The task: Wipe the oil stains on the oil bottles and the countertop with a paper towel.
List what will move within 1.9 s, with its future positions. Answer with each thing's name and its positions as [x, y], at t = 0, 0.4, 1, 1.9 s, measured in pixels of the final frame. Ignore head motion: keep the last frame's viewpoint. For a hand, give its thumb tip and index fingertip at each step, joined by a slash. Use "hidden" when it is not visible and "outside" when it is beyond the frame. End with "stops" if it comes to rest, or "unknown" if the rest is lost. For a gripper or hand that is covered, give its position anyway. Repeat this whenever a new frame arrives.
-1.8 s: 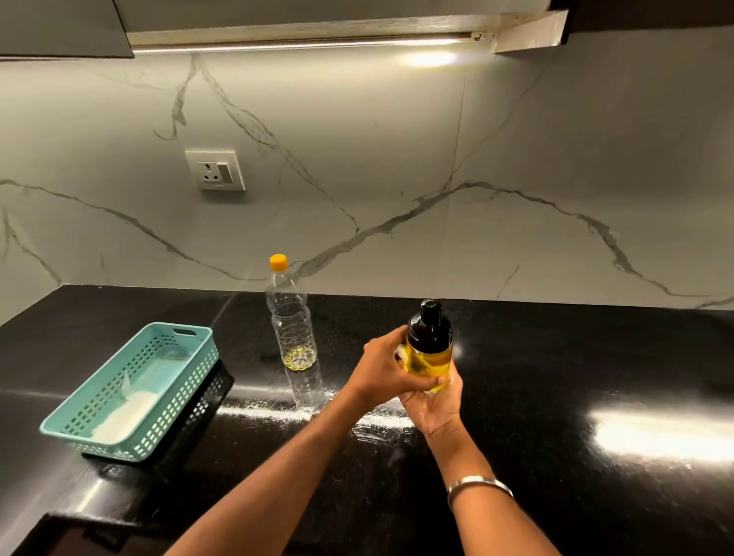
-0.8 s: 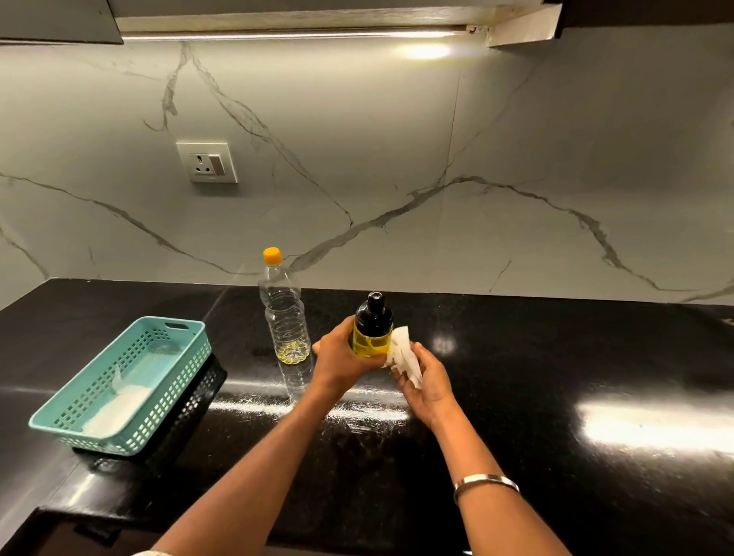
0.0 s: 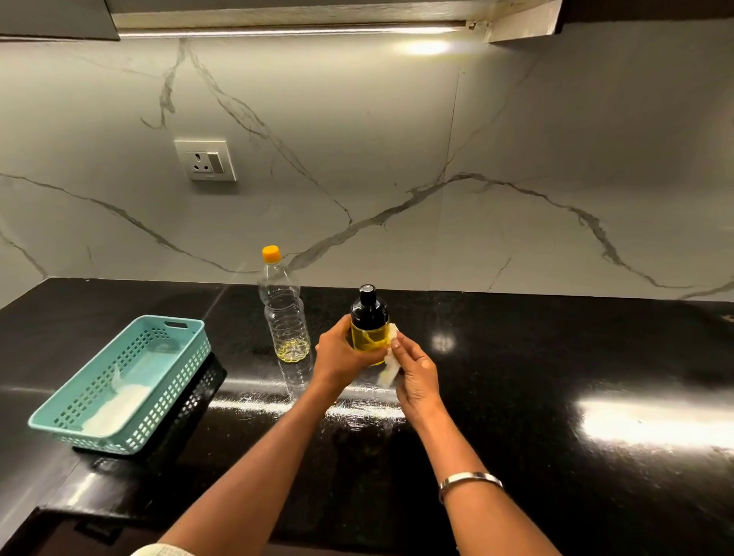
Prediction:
small oil bottle with black cap: [369, 326] [387, 333] [395, 332] [370, 327]
crumpled white paper towel: [390, 358] [407, 367] [396, 377] [395, 371]
left hand: [391, 353]/[373, 324] [402, 365]/[393, 331] [408, 365]/[399, 328] [390, 357]/[375, 324]
right hand: [390, 343]/[388, 335] [405, 334]/[393, 332] [398, 350]/[372, 346] [388, 361]/[387, 351]

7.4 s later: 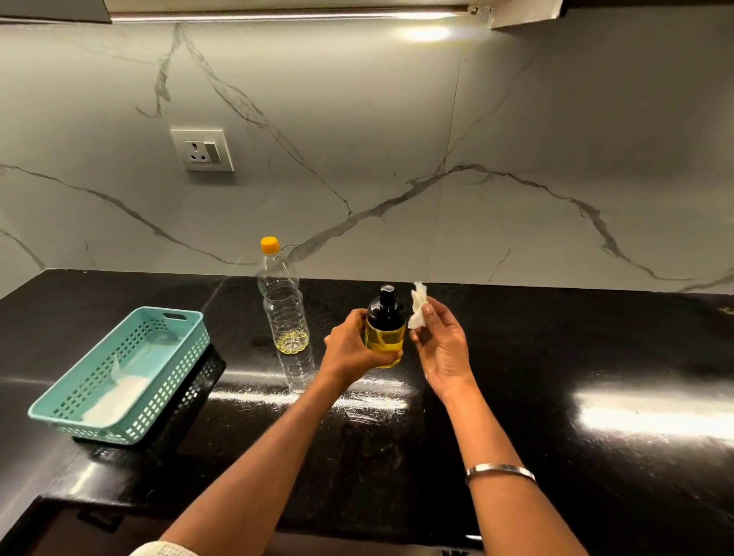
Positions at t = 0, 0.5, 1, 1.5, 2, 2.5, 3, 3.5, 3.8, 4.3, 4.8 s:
small oil bottle with black cap: [385, 327] [377, 327] [379, 326] [383, 329] [370, 327] [368, 334] [383, 343] [375, 335] [374, 329] [379, 313] [389, 317]
crumpled white paper towel: hidden hidden [370, 293] [382, 288] [376, 318] [350, 316] [369, 315] [397, 316] [406, 327] [419, 343] [415, 355]
left hand: [402, 358]/[379, 320] [395, 347]/[374, 318] [401, 356]/[374, 318] [401, 359]/[375, 319] [392, 352]/[366, 318] [391, 358]/[376, 336] [401, 373]/[377, 329] [391, 364]/[367, 326] [390, 356]/[367, 322] [395, 332]/[375, 309] [404, 331]/[385, 311]

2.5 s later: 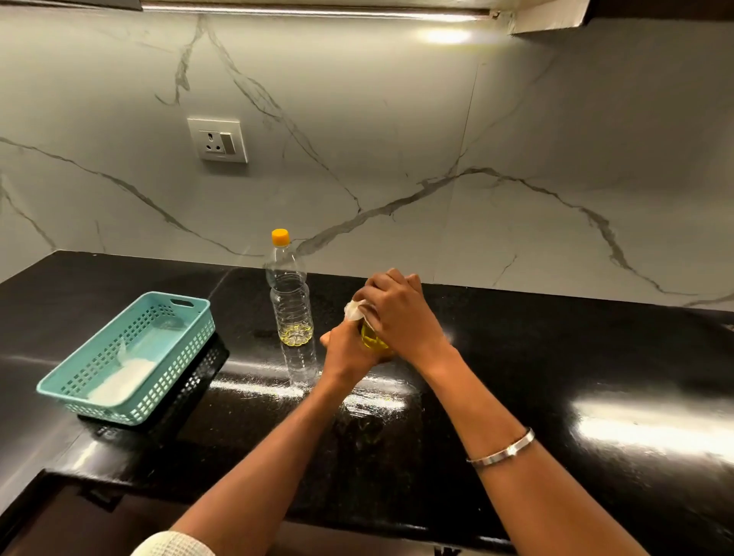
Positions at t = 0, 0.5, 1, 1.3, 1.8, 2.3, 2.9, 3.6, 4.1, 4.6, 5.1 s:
small oil bottle with black cap: [373, 330] [387, 339] [379, 331] [378, 325] [384, 309] [392, 314] stops
crumpled white paper towel: [357, 311] [375, 311] [403, 313] [410, 325] [422, 342] [417, 354] [422, 360] [406, 361] [311, 363] [342, 348] [314, 351]
left hand: [394, 354]/[380, 332] [403, 370]/[382, 325] [394, 361]/[372, 321] [393, 353]/[372, 318] [399, 330]/[379, 307] [407, 329]/[389, 309] [410, 330]/[391, 306] [355, 353]/[351, 332] [274, 385]/[273, 366] [262, 384]/[259, 367] [241, 378]/[240, 363]
right hand: [363, 307]/[361, 302] [376, 295]/[373, 294] [401, 303]/[392, 303] [413, 315]/[405, 317] [431, 333]/[422, 333] [423, 353]/[420, 345] [431, 359]/[430, 352] [407, 375]/[412, 358] [293, 382]/[301, 358] [320, 365]/[335, 343] [300, 369]/[307, 347]

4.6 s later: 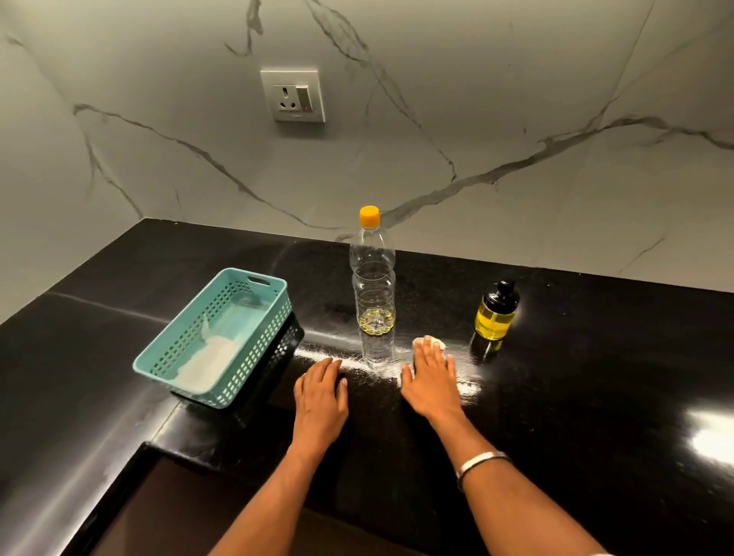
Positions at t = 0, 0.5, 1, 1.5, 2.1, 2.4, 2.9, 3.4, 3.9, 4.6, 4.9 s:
crumpled white paper towel: [429, 344] [397, 346] [380, 351] [507, 368] [500, 385] [523, 402] [393, 424] [469, 449] [449, 494] [312, 480] [418, 391]
left hand: [342, 379]/[338, 359] [319, 370]/[317, 352] [307, 368]/[306, 352] [340, 387]/[340, 366] [376, 397]/[376, 372] [373, 416]/[371, 387] [295, 434]/[289, 408] [342, 447]/[337, 416] [348, 489]/[341, 454] [284, 498]/[280, 465] [293, 461]/[291, 430]
right hand: [405, 362]/[420, 337] [383, 365]/[389, 339] [366, 370]/[372, 343] [480, 378]/[497, 359] [483, 402]/[488, 375] [489, 415]/[508, 391] [384, 447]/[386, 411] [434, 463]/[454, 428] [434, 530]/[434, 479] [298, 512]/[302, 467] [404, 411]/[409, 382]

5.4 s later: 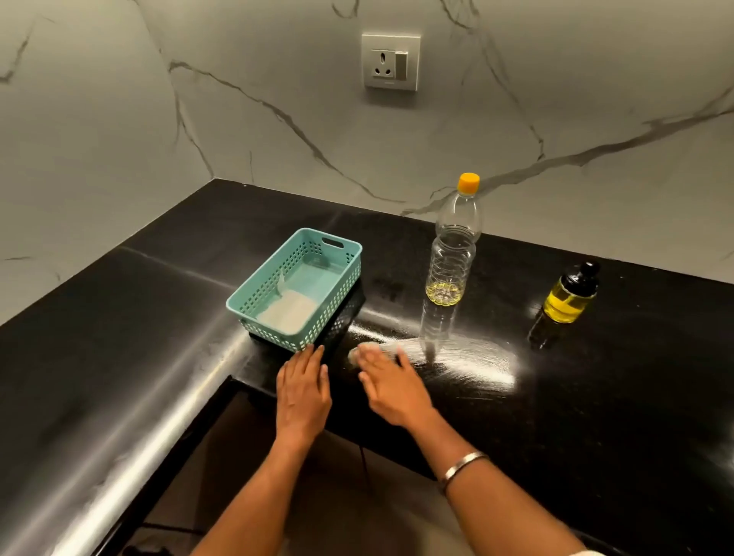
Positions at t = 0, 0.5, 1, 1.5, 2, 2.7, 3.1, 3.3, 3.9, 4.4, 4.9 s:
crumpled white paper towel: [365, 353] [341, 342] [458, 372] [455, 459] [578, 455] outside outside outside outside outside hidden
left hand: [323, 369]/[319, 350] [310, 375]/[311, 355] [362, 393]/[358, 369] [425, 414]/[424, 388] [518, 422]/[523, 395] [733, 533]/outside outside outside outside outside outside
right hand: [364, 370]/[357, 345] [336, 365]/[334, 336] [453, 390]/[449, 362] [479, 461]/[454, 444] [579, 459]/[573, 429] outside outside outside outside outside outside

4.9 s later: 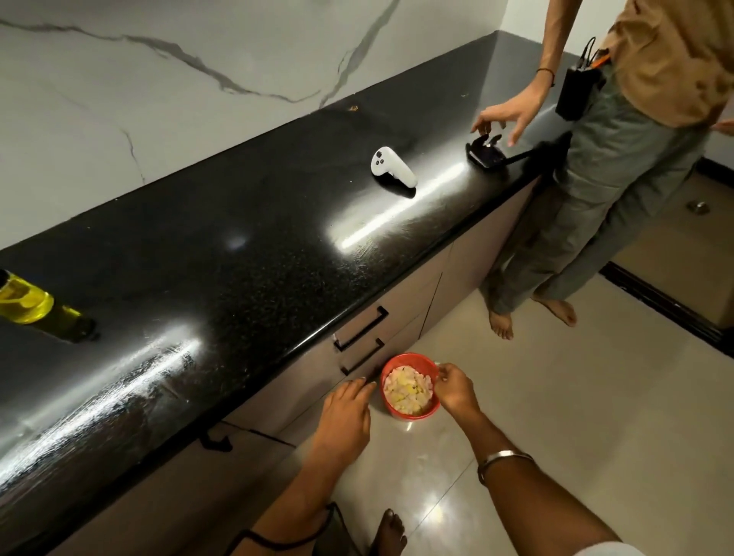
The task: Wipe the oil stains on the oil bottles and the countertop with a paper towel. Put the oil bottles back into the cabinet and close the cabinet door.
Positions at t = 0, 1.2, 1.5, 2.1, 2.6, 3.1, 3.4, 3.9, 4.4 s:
small oil bottle with black cap: [20, 298] [20, 298] [20, 298] [20, 298] [18, 291] [20, 290] [18, 291] outside outside
left hand: [368, 403]/[373, 376] [125, 407]/[129, 369] [2, 422]/outside outside outside outside outside outside outside
right hand: [436, 380]/[436, 372] [181, 362]/[173, 353] [54, 366]/[47, 358] [4, 332]/[3, 315] [1, 321]/[25, 275] outside/[10, 285] outside/[6, 287] outside outside

